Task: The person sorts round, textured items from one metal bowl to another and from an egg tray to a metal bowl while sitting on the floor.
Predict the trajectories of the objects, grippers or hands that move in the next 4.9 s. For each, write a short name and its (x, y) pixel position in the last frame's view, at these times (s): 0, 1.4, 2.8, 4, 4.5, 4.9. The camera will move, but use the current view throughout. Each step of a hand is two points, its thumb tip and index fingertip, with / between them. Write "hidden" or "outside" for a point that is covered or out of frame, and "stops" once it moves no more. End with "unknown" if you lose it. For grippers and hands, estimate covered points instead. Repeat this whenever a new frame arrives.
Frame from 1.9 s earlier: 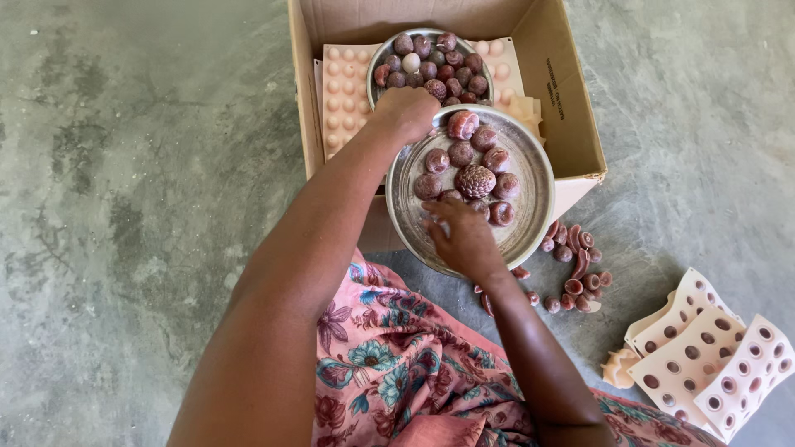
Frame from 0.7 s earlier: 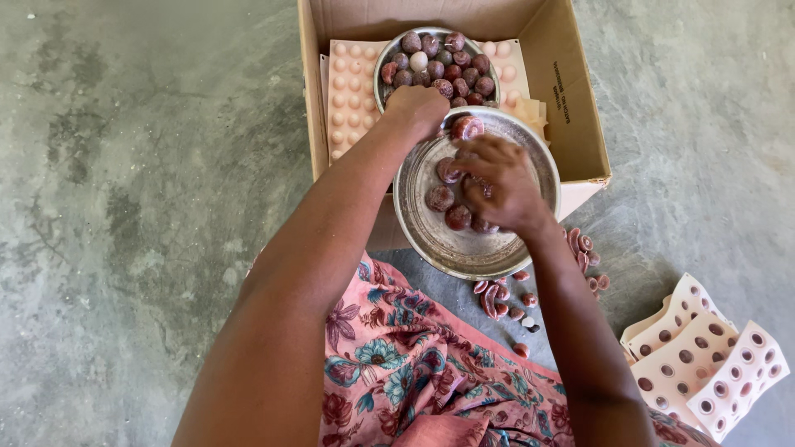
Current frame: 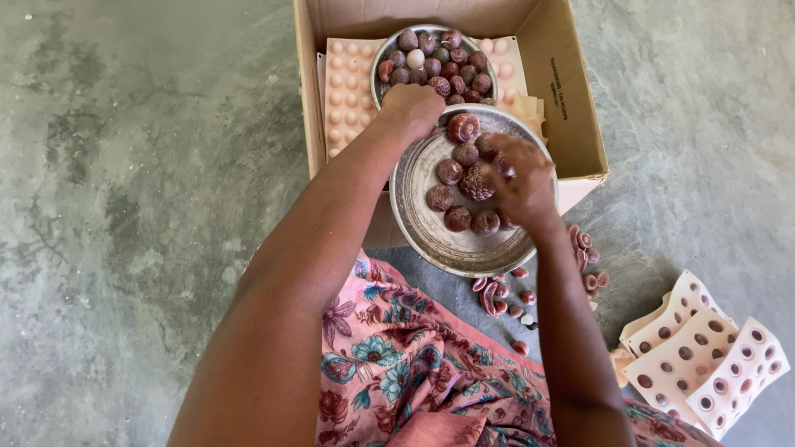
right hand: (484, 170)/(488, 141) (515, 205)/(531, 167) (461, 228)/(474, 202) (436, 205)/(446, 169) (471, 162)/(457, 149) (503, 139)/(481, 130)

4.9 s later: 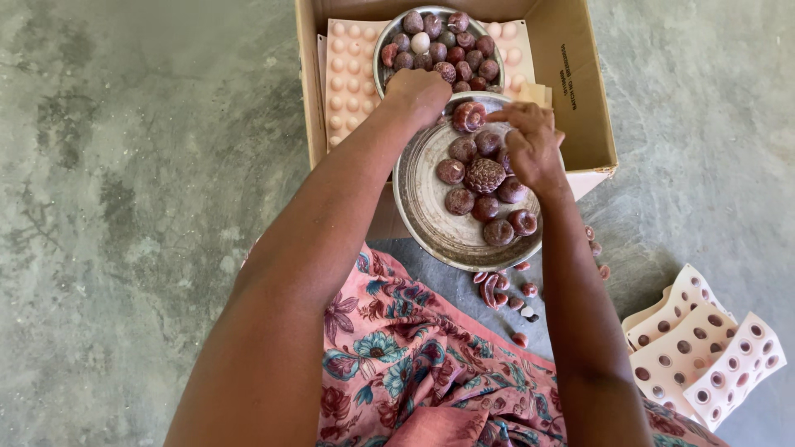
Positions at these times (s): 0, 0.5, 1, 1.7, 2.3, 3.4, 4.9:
ridged reddish flower-shaped piece: (468, 117) (468, 115) (467, 114) (469, 112) (471, 111) (531, 172) (536, 175)
glossy dimpled maroon piece: (523, 222) (522, 222) (524, 222) (511, 215) (512, 209) (505, 215) (512, 220)
round brownish molded piece: (498, 232) (497, 231) (496, 231) (479, 238) (470, 225) (462, 225) (468, 231)
left hand: (423, 108)/(426, 110) (423, 106)/(424, 110) (420, 107)/(423, 109) (423, 107)/(425, 107) (425, 103)/(424, 107) (429, 106)/(421, 113) (435, 120)/(424, 114)
right hand: (512, 134)/(488, 124) (533, 145)/(515, 126) (539, 183)/(545, 156) (513, 226)/(532, 192) (467, 243)/(481, 216) (536, 178)/(536, 151) (600, 184)/(621, 184)

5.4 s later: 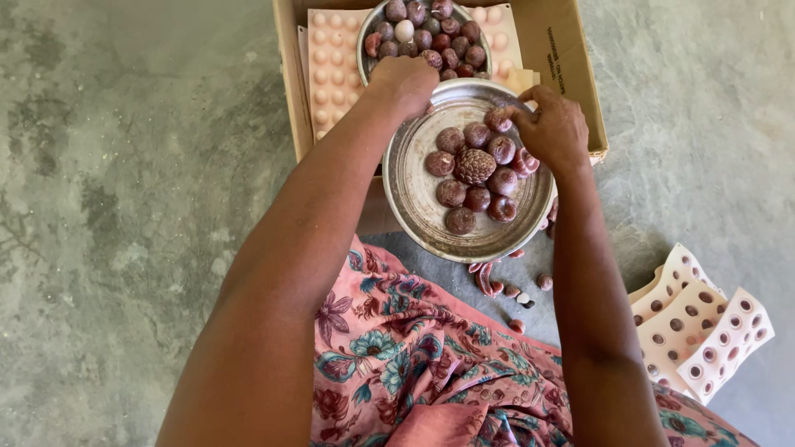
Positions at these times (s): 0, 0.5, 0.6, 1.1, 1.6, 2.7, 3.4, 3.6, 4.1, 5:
round maroon molded piece: (499, 119) (483, 103) (465, 110) (462, 112) (471, 110) (454, 110) stops
reddish ring-topped molded piece: hidden hidden hidden hidden hidden hidden (556, 296) hidden hidden (459, 122)
left hand: (411, 95)/(409, 102) (421, 101)/(418, 101) (420, 95)/(420, 97) (414, 94)/(415, 96) (413, 94)/(413, 98) (425, 101)/(415, 92) (426, 111)/(418, 92) (424, 111)/(415, 95) (426, 98)/(416, 89) (410, 98)/(415, 93)
right hand: (509, 112)/(521, 102) (469, 115)/(471, 100) (464, 119)/(463, 99) (472, 115)/(456, 101) (483, 97)/(476, 86) (564, 236)/(571, 250) (542, 271)/(546, 274) (535, 285)/(540, 277) (584, 202)/(590, 214) (444, 140)/(440, 123)

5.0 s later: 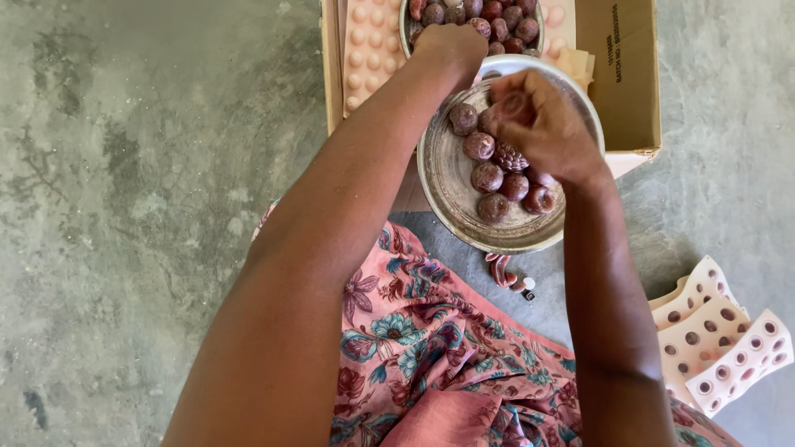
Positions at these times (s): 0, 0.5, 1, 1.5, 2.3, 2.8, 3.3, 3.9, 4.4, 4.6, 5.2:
large round steel plate: (509, 154) (509, 149) (499, 154) (494, 151) (474, 151) (464, 153) (465, 155) (470, 162) (488, 167) (500, 172) (507, 170)
ridged reddish flower-shaped piece: (571, 145) (570, 145) (565, 153) (561, 151) (539, 145) (528, 143) (528, 145) (530, 150) (552, 157) (565, 167) (572, 166)
glossy dimpled maroon piece: (538, 200) (546, 193) (533, 201) (528, 199) (507, 194) (498, 193) (498, 194) (501, 201) (519, 204) (530, 213) (536, 213)
round brownish molded piece: (493, 207) (489, 208) (484, 208) (477, 209) (457, 205) (448, 204) (449, 206) (454, 214) (468, 213) (480, 218) (487, 217)
round maroon molded piece: (502, 88) (502, 89) (495, 94) (491, 92) (475, 83) (464, 87) (465, 90) (469, 95) (484, 101) (499, 106) (504, 104)
small pinkish-brown molded piece: (546, 101) (545, 101) (541, 106) (537, 105) (520, 95) (507, 99) (509, 101) (512, 105) (530, 114) (544, 121) (549, 118)
round dark brown molded piece: (463, 118) (462, 113) (453, 119) (446, 118) (429, 110) (420, 114) (423, 117) (428, 123) (442, 124) (454, 126) (460, 127)
reddish ring-topped molded piece: (513, 106) (461, 164) (450, 168) (443, 167) (423, 162) (414, 161) (417, 165) (421, 172) (436, 170) (449, 175) (456, 175)
domed brownish molded piece: hidden hidden hidden hidden (562, 215) (562, 215) (562, 215) (562, 215) (587, 209) (601, 205) (673, 188)
left hand: (457, 71)/(462, 67) (468, 76)/(460, 66) (461, 75)/(455, 67) (460, 81)/(453, 70) (445, 69)/(432, 61) (417, 75)/(419, 69) (427, 76)/(424, 69) (445, 81)/(429, 73) (441, 84)/(443, 82) (464, 90)/(460, 84) (458, 83)/(459, 85)
right hand: (493, 125)/(491, 105) (453, 191)/(459, 158) (569, 166)/(578, 154) (611, 285)/(613, 288) (588, 232)/(618, 228) (550, 221)/(554, 230) (540, 194)/(550, 174) (604, 188)/(608, 196) (535, 231)/(552, 223) (547, 236)/(561, 232) (677, 212)/(691, 182)

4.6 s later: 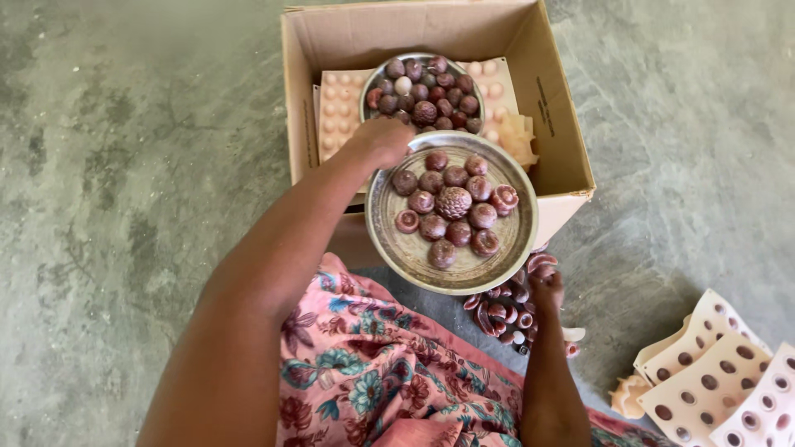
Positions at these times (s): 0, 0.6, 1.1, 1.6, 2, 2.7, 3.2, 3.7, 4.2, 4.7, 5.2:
large round steel plate: (451, 212) (456, 209) (454, 206) (455, 211) (458, 213) (467, 210) stops
round brownish molded piece: (442, 255) (448, 253) (448, 250) (449, 255) (452, 257) (460, 255) stops
round dark brown molded piece: (404, 181) (410, 182) (409, 179) (410, 183) (413, 184) (421, 184) stops
reddish ring-topped molded piece: (407, 221) (415, 221) (413, 218) (414, 224) (419, 225) (428, 224) stops
domed brownish molded piece: (567, 232) (595, 199) (533, 205) (532, 198) (464, 140) (463, 151) (458, 147) (454, 143) (458, 154) (457, 154) (446, 156)
domed maroon molded piece: hidden (618, 216) (557, 216) hidden hidden hidden hidden hidden hidden (464, 159) hidden
left hand: (404, 152)/(402, 149) (399, 148)/(403, 150) (398, 146)/(398, 151) (399, 148)/(399, 155) (402, 150)/(405, 152) (412, 147)/(418, 149) stops
right hand: (528, 269)/(541, 264) (590, 216)/(599, 190) (529, 218)/(540, 196) (518, 210)/(531, 190) (449, 156)/(460, 126) (464, 155)/(451, 128) (438, 153)/(435, 139) (456, 148)/(460, 142) (470, 156)/(463, 159) (467, 111)/(444, 123) (428, 165)/(436, 148)

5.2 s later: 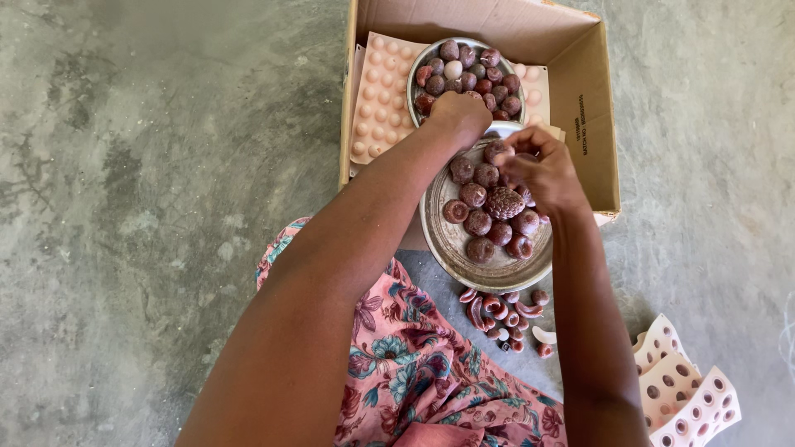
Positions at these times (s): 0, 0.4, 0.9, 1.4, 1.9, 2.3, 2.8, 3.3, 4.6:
large round steel plate: (494, 207) (498, 208) (494, 204) (497, 207) (495, 203) (497, 203) (490, 197) (487, 196) (484, 193)
round brownish molded piece: (479, 248) (479, 249) (476, 246) (478, 250) (478, 247) (477, 246) (470, 241) stops
round dark brown molded piece: (461, 169) (462, 164) (460, 164) (458, 163) (461, 163) (465, 162) (457, 156) (453, 155) (449, 153)
reddish ring-topped molded piece: (455, 211) (455, 210) (453, 208) (455, 209) (453, 208) (454, 208) (447, 201) (443, 200) (438, 198)
domed brownish molded piece: (498, 153) (496, 151) (495, 149) hidden hidden hidden (491, 144) stops
domed maroon molded piece: hidden hidden hidden hidden hidden hidden (564, 219) (537, 226) (530, 226)
left hand: (468, 127)/(468, 131) (468, 125)/(470, 128) (468, 127)/(469, 128) (474, 127)/(475, 127) (472, 120)/(471, 124) (469, 122)/(469, 126) (464, 130)/(458, 124) (459, 128)/(454, 125) (449, 126)/(452, 121)
right hand: (493, 160)/(503, 144) (457, 185)/(478, 165) (502, 168)/(507, 160) (451, 185)/(466, 149) (465, 182)/(477, 151) (465, 176)/(478, 149) (554, 227)/(572, 210) (535, 240)/(546, 222) (546, 271)/(558, 265)

